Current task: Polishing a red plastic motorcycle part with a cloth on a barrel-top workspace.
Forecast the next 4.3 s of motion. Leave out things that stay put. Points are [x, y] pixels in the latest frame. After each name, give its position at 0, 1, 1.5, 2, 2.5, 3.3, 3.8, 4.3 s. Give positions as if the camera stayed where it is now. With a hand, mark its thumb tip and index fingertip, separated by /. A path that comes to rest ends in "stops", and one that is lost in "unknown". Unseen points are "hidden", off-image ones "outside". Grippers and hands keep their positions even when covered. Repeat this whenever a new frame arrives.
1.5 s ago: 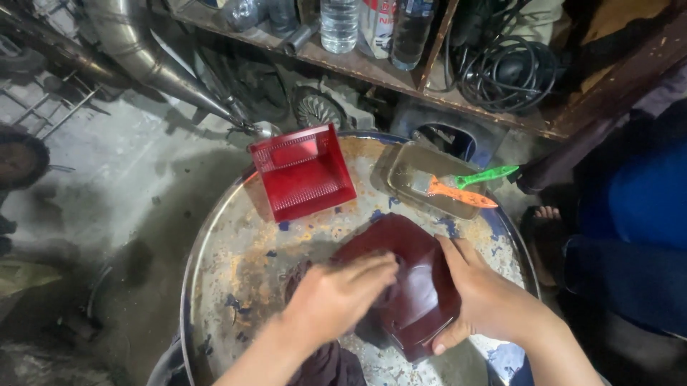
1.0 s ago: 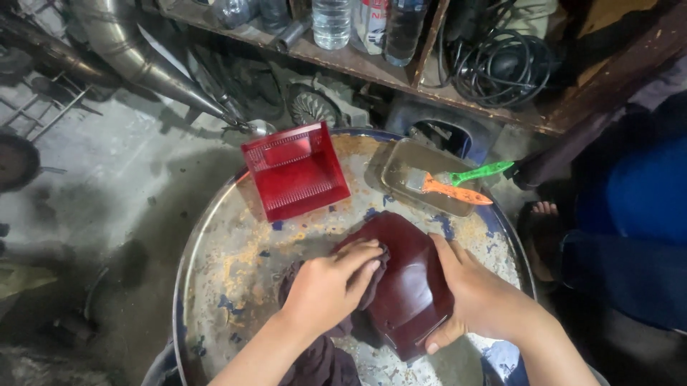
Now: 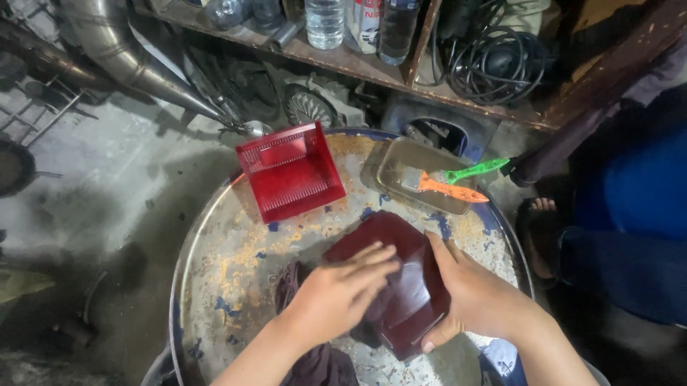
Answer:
left hand: [379, 285]/[397, 270] [357, 255]/[373, 239] [381, 279]/[400, 275] [381, 296]/[392, 291] [388, 319]/[398, 293] [385, 317]/[394, 308] [382, 324]/[393, 276] [372, 316]/[371, 326]
right hand: [412, 354]/[426, 231] [412, 354]/[406, 236] [416, 354]/[416, 238] [418, 350]/[424, 227] [414, 354]/[411, 238] [414, 352]/[412, 246] [413, 349]/[414, 234] [414, 352]/[430, 226]

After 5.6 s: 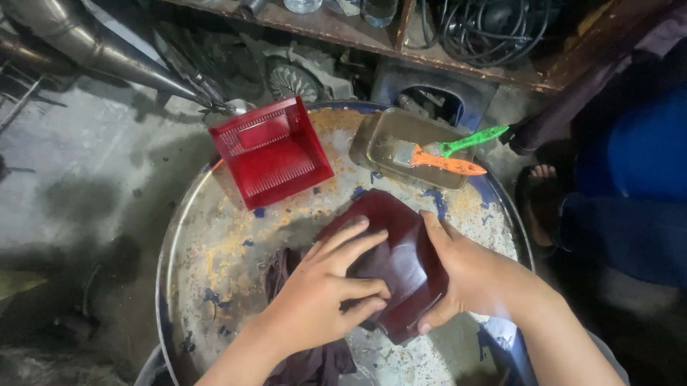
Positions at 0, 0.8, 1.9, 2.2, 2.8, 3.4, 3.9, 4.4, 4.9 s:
dark purple cloth: [313, 329] [301, 293] [323, 276] [310, 297] [315, 281] [324, 306] [317, 311] stops
left hand: [382, 302]/[383, 303] [402, 299]/[406, 248] [388, 309]/[431, 297] [405, 301]/[393, 232] [399, 317]/[417, 299] [399, 304]/[386, 242] [385, 274]/[392, 255] [372, 270]/[388, 242] [379, 271]/[385, 222]
right hand: [414, 338]/[413, 209] [411, 337]/[429, 206] [412, 333]/[427, 207] [409, 337]/[419, 211] [410, 337]/[424, 209] [409, 340]/[411, 223] [407, 336]/[423, 207] [408, 336]/[419, 211] [410, 337]/[419, 213]

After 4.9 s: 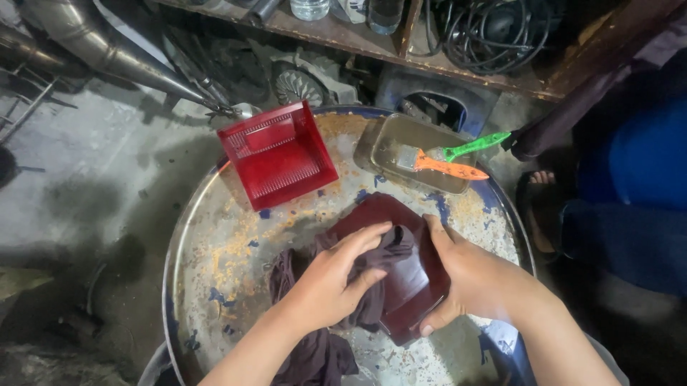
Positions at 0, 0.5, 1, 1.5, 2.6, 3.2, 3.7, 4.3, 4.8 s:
dark purple cloth: [324, 313] [323, 306] [321, 302] [325, 299] [314, 290] [308, 301] [322, 315] [316, 286] [315, 331]
left hand: [382, 272]/[389, 224] [410, 309]/[384, 223] [410, 290]/[386, 224] [380, 309]/[384, 223] [387, 329]/[426, 290] [386, 283]/[396, 233] [360, 235]/[366, 206] [290, 202]/[308, 193] [359, 265]/[381, 234]
right hand: [412, 338]/[422, 215] [413, 337]/[426, 210] [417, 337]/[425, 206] [414, 339]/[425, 204] [414, 336]/[430, 211] [409, 337]/[432, 207] [408, 334]/[417, 212] [373, 326]/[424, 213] [383, 342]/[435, 227]

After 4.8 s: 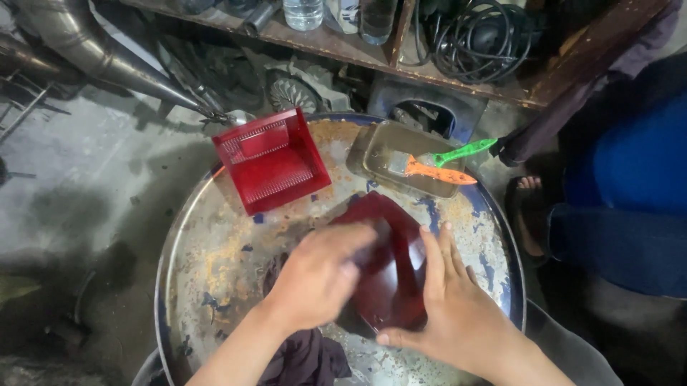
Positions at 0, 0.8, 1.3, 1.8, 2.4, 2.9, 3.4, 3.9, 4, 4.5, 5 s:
smooth dark red plastic lens cover: [384, 264] [383, 263] [390, 267] [391, 268] [402, 273] [403, 250] [391, 236] [390, 237] [392, 237] [388, 238] [384, 237]
dark purple cloth: [307, 330] [311, 313] [308, 332] [310, 329] [311, 328] [300, 293] [309, 290] [314, 298] [313, 299] [311, 306] [309, 315]
left hand: [350, 265]/[371, 236] [320, 224]/[314, 235] [369, 287]/[325, 212] [366, 275]/[326, 202] [363, 300]/[354, 214] [333, 241]/[305, 187] [332, 248]/[310, 203] [373, 264]/[378, 240] [381, 270]/[372, 235] [367, 276]/[372, 265] [383, 298]/[386, 296]
right hand: [374, 342]/[424, 229] [370, 326]/[430, 219] [421, 225]/[429, 200] [433, 217]/[434, 211] [447, 203]/[438, 208] [455, 197]/[444, 216] [457, 205]/[443, 212] [433, 219]/[431, 196] [433, 218]/[426, 199] [431, 220]/[426, 202] [396, 308]/[420, 191]

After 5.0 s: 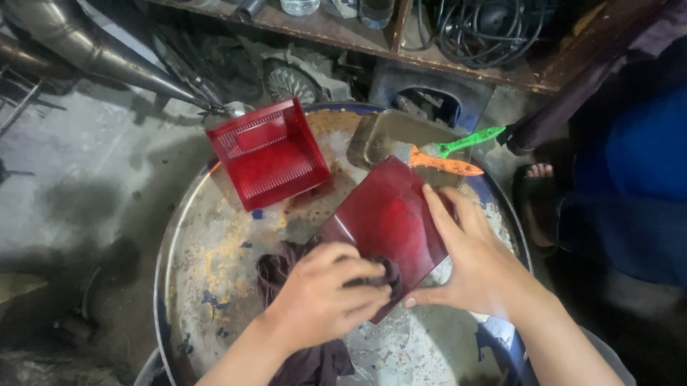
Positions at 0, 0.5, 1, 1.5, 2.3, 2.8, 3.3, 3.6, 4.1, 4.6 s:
dark purple cloth: [309, 316] [301, 324] [297, 328] [298, 331] [301, 320] [300, 320] [299, 320] [298, 318] [301, 321] [297, 315]
left hand: [386, 299]/[389, 296] [347, 264]/[349, 255] [342, 275]/[342, 272] [354, 303]/[363, 299] [374, 313]/[371, 316] [366, 320]/[370, 312] [376, 310]/[373, 310] [382, 311]/[377, 312] [373, 300]/[373, 305] [334, 243]/[330, 238]
right hand: [400, 307]/[425, 185] [397, 304]/[413, 191] [393, 305]/[411, 192] [392, 307]/[413, 193] stops

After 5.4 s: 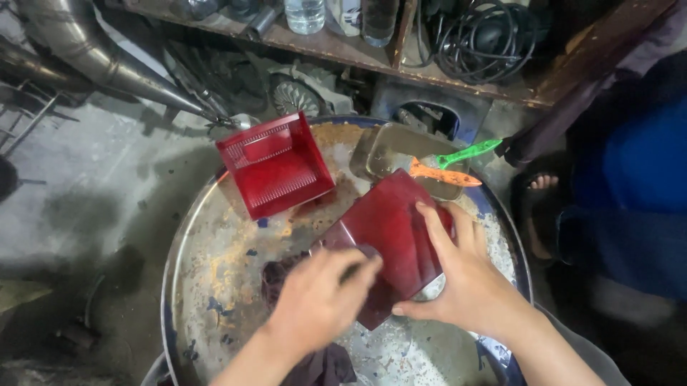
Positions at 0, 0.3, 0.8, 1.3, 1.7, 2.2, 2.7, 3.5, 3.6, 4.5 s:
left hand: [375, 277]/[370, 262] [367, 275]/[376, 251] [362, 270]/[374, 245] [360, 256]/[372, 233] [385, 307]/[397, 282] [394, 305]/[396, 293] [387, 301]/[392, 285] [361, 268]/[367, 258] [367, 283]/[380, 280] [362, 276]/[362, 266]

